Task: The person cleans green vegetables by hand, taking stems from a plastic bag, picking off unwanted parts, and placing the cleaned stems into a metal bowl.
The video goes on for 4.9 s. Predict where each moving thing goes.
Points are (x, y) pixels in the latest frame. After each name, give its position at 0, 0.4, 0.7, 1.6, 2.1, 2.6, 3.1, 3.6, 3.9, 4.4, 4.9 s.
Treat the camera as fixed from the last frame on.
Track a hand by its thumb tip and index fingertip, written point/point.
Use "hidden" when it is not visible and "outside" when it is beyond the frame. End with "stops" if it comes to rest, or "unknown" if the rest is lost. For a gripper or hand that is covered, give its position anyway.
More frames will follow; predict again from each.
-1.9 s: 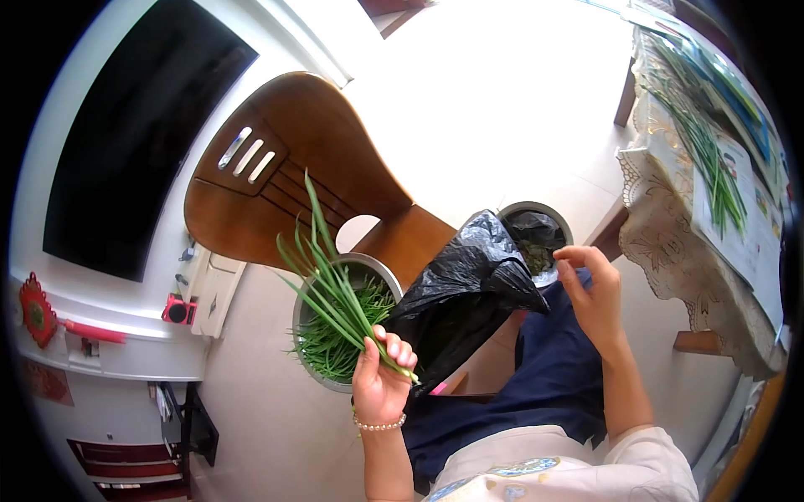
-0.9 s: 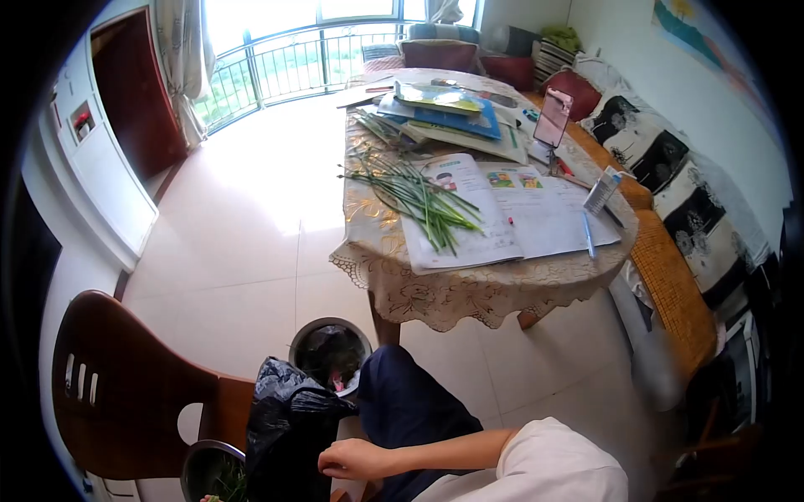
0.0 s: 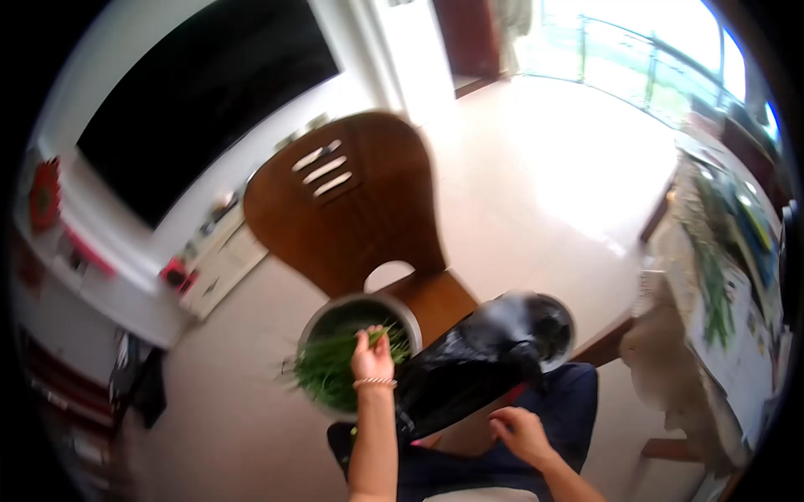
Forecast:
left hand: (358, 331)/(364, 329) (428, 358)/(434, 350) (466, 372)/(452, 373) (489, 418)/(482, 400) (449, 373)/(420, 352) (485, 409)/(486, 402) (469, 399)/(470, 392) (467, 409)/(469, 400) (469, 409)/(475, 405) (473, 413)/(481, 409) (463, 390)/(476, 389)
right hand: (493, 424)/(493, 418) (478, 407)/(478, 401) (474, 394)/(477, 381) (485, 353)/(487, 351) (487, 329)/(490, 324) (477, 362)/(478, 358) (490, 379)/(488, 367) (485, 371)/(485, 365) (483, 368)/(488, 368) (493, 369)/(493, 362) (478, 398)/(477, 387)

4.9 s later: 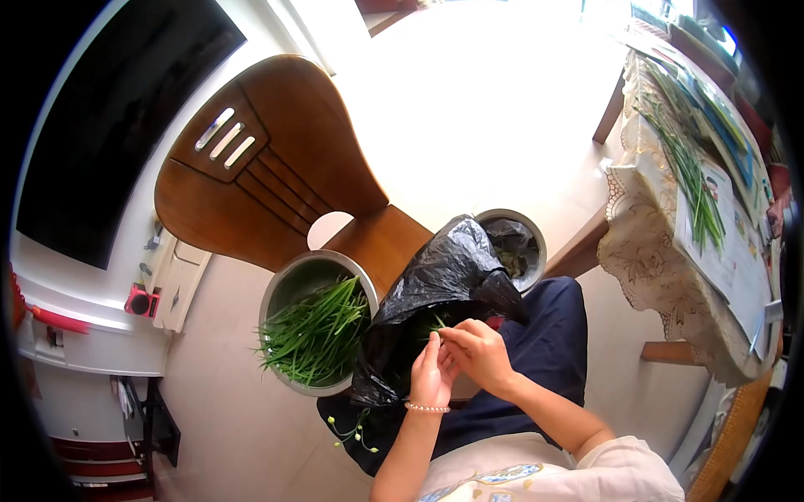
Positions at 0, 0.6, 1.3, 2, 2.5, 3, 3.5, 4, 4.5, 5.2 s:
small bunch of green chives: (438, 326) (433, 351) (430, 340) (423, 351) hidden hidden hidden (418, 343) (425, 341) (389, 357)
left hand: (432, 337)/(447, 332) (429, 353)/(440, 351) (425, 345)/(436, 337) (425, 350)/(435, 343) (421, 349)/(431, 346) (411, 346)/(426, 341) (412, 345)/(426, 341) (414, 344)/(430, 341) (416, 343)/(435, 336) (447, 361)/(448, 353)
right hand: (450, 344)/(446, 331) (432, 334)/(431, 334) (526, 262)/(522, 263) (438, 316)/(440, 314) (433, 325)/(433, 318) (434, 355)/(429, 346) (440, 355)/(441, 349) (436, 357)/(439, 349) (441, 352)/(440, 344) (474, 365)/(466, 354)

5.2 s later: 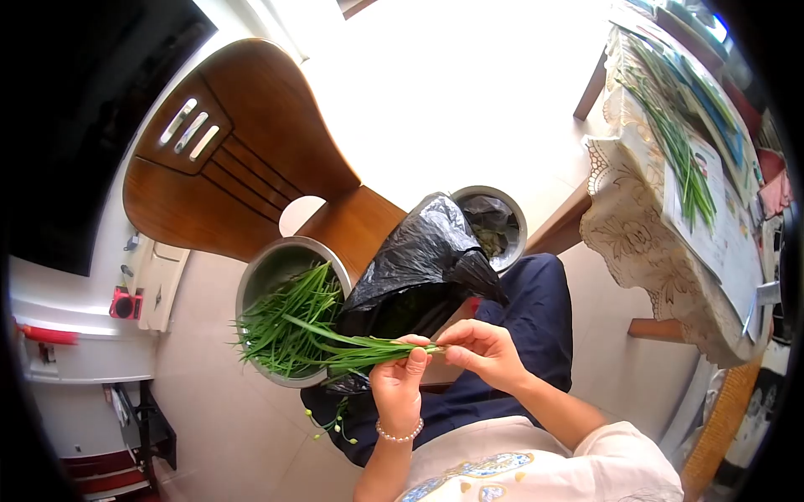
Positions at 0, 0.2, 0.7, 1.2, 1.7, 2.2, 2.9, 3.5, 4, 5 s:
small bunch of green chives: (358, 348) (326, 343) (301, 338) (301, 332) (303, 327) (308, 326) (316, 325) (347, 304) (359, 305) (404, 306)
left hand: (420, 349)/(421, 341) (401, 334)/(398, 327) (352, 327)/(353, 324) (343, 321)/(347, 322) (340, 316)/(348, 322) (353, 325)/(360, 321) (372, 331)/(380, 325) (397, 340)/(405, 332) (389, 347)/(403, 344) (393, 358)/(394, 359)
right hand: (449, 352)/(440, 341) (417, 342)/(415, 328) (386, 321)/(382, 317) (383, 323)/(376, 320) (382, 328)/(382, 325) (500, 223)/(500, 215) (509, 223)/(514, 224) (410, 318)/(394, 303) (402, 325)/(395, 317) (496, 232)/(497, 228)

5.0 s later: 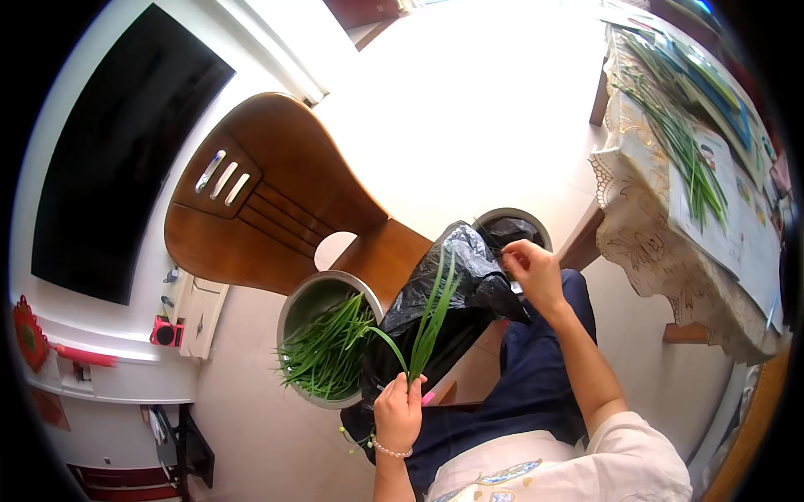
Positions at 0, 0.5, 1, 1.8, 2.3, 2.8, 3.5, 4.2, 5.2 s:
small bunch of green chives: (426, 331) (435, 343) (458, 368) (239, 377) (305, 336) (322, 340) (296, 371) (318, 348) (349, 339)
left hand: (416, 379)/(418, 379) (419, 385)/(415, 385) (423, 400)/(422, 392) (245, 374)/(248, 371) (290, 320)/(302, 320) (331, 340)/(328, 337) (288, 376)/(283, 374) (366, 401)/(364, 374) (393, 378)/(393, 371)
right hand: (508, 257)/(509, 252) (473, 293)/(465, 286) (436, 331)/(418, 333) (497, 331)/(490, 325) (470, 372)/(464, 365) (467, 379)/(460, 373) (378, 332)/(373, 342) (366, 365)/(356, 336) (388, 375)/(391, 318)

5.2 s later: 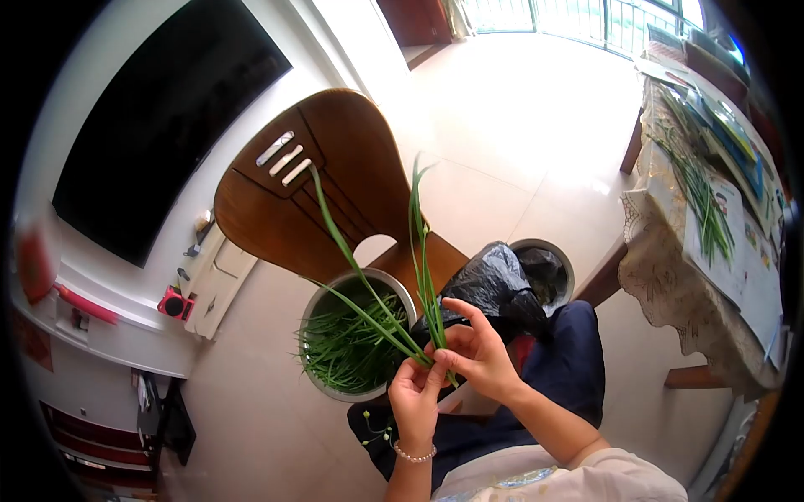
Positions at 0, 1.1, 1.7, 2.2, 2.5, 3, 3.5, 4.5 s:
small bunch of green chives: (408, 316) (404, 352) (401, 313) (369, 322) (364, 326) (331, 355) (360, 334) hidden
thin chive stalk with flower bud: hidden hidden hidden hidden (429, 294) (471, 261) (497, 266) hidden
left hand: (439, 360)/(437, 355) (409, 367)/(411, 365) (425, 369)/(438, 358) (427, 363)/(428, 357) (414, 362)/(420, 358) (368, 363)/(376, 358) (411, 353)/(419, 341) (476, 369)/(477, 363)
right hand: (439, 354)/(447, 304) (445, 335)/(446, 312) (433, 347)/(421, 345) (428, 359)/(430, 353) (430, 349)/(431, 348) (462, 315)/(459, 317) (494, 321)/(492, 320) (517, 344)/(515, 336)

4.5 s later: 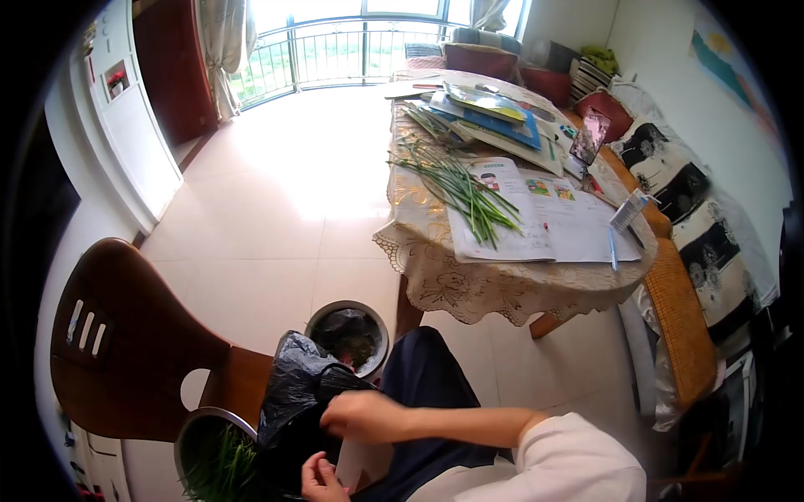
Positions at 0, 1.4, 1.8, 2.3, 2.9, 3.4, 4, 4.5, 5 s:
black plastic bag: (301, 402) (300, 400) (300, 403) (301, 404) (290, 418) (291, 411) (302, 418) stops
left hand: (324, 460)/(323, 454) (353, 458)/(333, 452) (349, 461)/(332, 454) (350, 462)/(325, 456) (283, 446)/(262, 437) (285, 442)/(262, 430) (361, 451)/(354, 449) (368, 449)/(347, 440) (363, 461)/(344, 454)
right hand: (339, 425)/(332, 420) (288, 423)/(281, 408) (303, 435)/(293, 426) (311, 433)/(306, 430) (272, 391)/(268, 382) (309, 376)/(298, 371) (292, 378)/(290, 375) (315, 387)/(303, 381) (297, 380)/(298, 379)

